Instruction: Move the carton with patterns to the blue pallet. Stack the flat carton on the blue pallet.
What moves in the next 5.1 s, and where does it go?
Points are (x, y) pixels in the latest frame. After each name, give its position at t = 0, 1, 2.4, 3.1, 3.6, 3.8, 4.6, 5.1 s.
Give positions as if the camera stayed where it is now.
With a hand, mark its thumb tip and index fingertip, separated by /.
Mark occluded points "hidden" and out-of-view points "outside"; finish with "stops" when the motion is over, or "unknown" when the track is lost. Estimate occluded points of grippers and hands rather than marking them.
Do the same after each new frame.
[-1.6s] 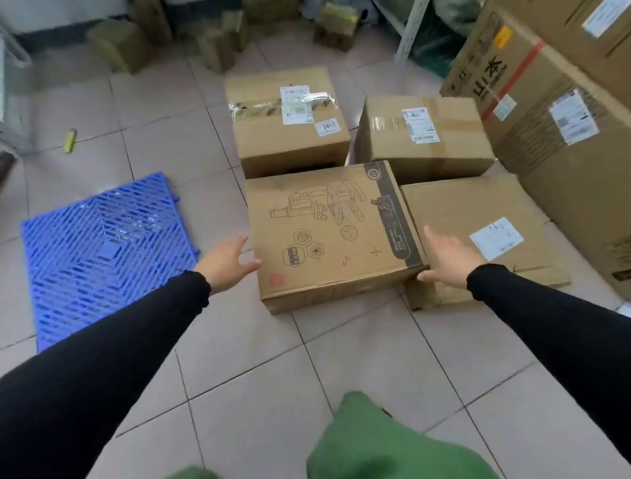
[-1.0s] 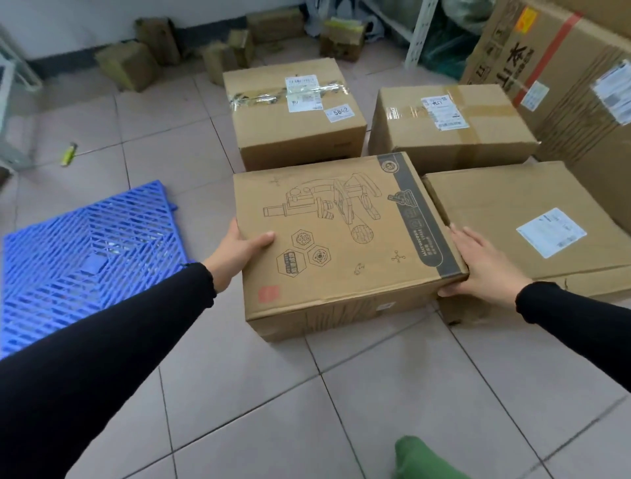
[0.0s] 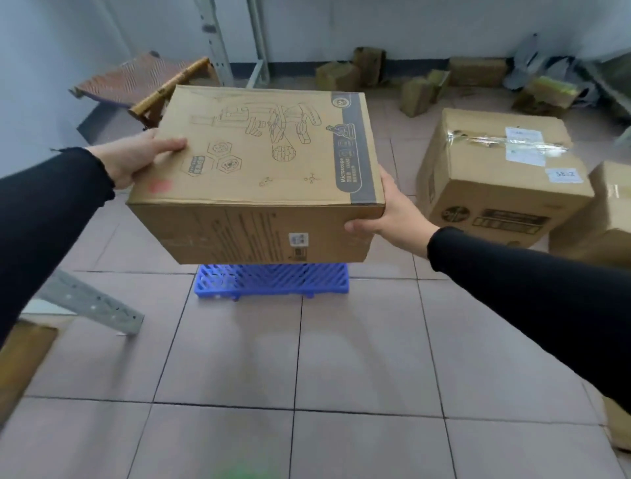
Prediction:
carton with printed microscope patterns: (264, 173) (266, 215) hidden (272, 244) stops
flat creased carton with white label: (619, 420) (619, 420) outside outside (629, 91) (447, 69) (256, 155) (258, 162)
left hand: (189, 140)/(188, 140) (209, 201)/(187, 178) outside outside (517, 33)/(467, 19) (344, 12)/(321, 8) (170, 120)/(174, 121) (184, 131)/(171, 124)
right hand: (348, 227)/(365, 167) (339, 267)/(349, 217) outside outside outside (610, 150)/outside (326, 194)/(354, 155) (338, 208)/(361, 161)

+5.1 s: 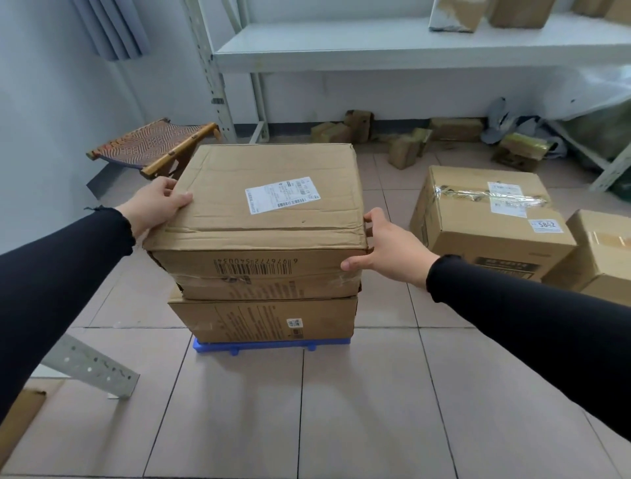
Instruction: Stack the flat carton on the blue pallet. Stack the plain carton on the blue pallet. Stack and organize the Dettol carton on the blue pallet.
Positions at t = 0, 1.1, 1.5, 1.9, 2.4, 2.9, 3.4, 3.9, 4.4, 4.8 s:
flat creased carton with white label: (261, 217) hidden hidden hidden (264, 261) stops
plain carton with brown tape: (595, 259) (595, 259) (610, 281) outside (616, 101) (332, 88) (253, 149) (255, 161) (233, 150) (233, 150)
left hand: (196, 196)/(183, 188) outside outside/(591, 253) outside/(618, 242) outside/(607, 72) (267, 15)/(271, 24) (116, 97)/(131, 104) (125, 120)/(137, 124) outside (510, 141)/(498, 113)
right hand: (340, 265)/(360, 220) outside outside outside outside (497, 82)/(513, 58) (363, 143)/(381, 117) (362, 170)/(380, 145) (488, 134)/(495, 89) (585, 226)/(605, 194)

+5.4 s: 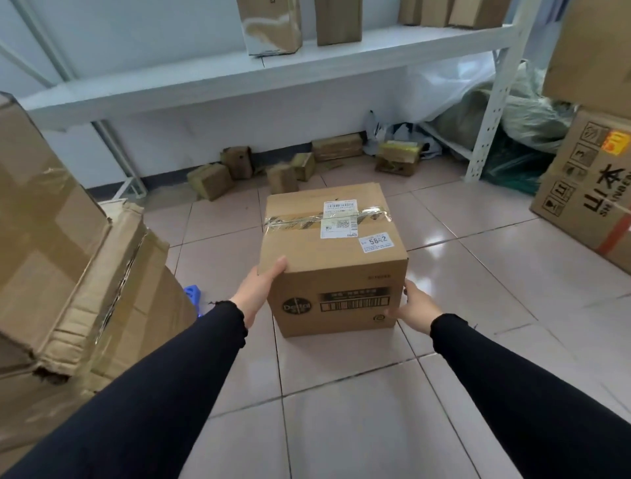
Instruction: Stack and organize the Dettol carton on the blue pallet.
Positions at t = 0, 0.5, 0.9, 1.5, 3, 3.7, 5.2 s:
Dettol carton: (333, 259) (330, 240) outside hidden outside outside hidden
left hand: (288, 258)/(283, 264) (275, 240)/(272, 239) outside unknown
right hand: (386, 310)/(392, 286) (372, 286)/(378, 264) outside unknown

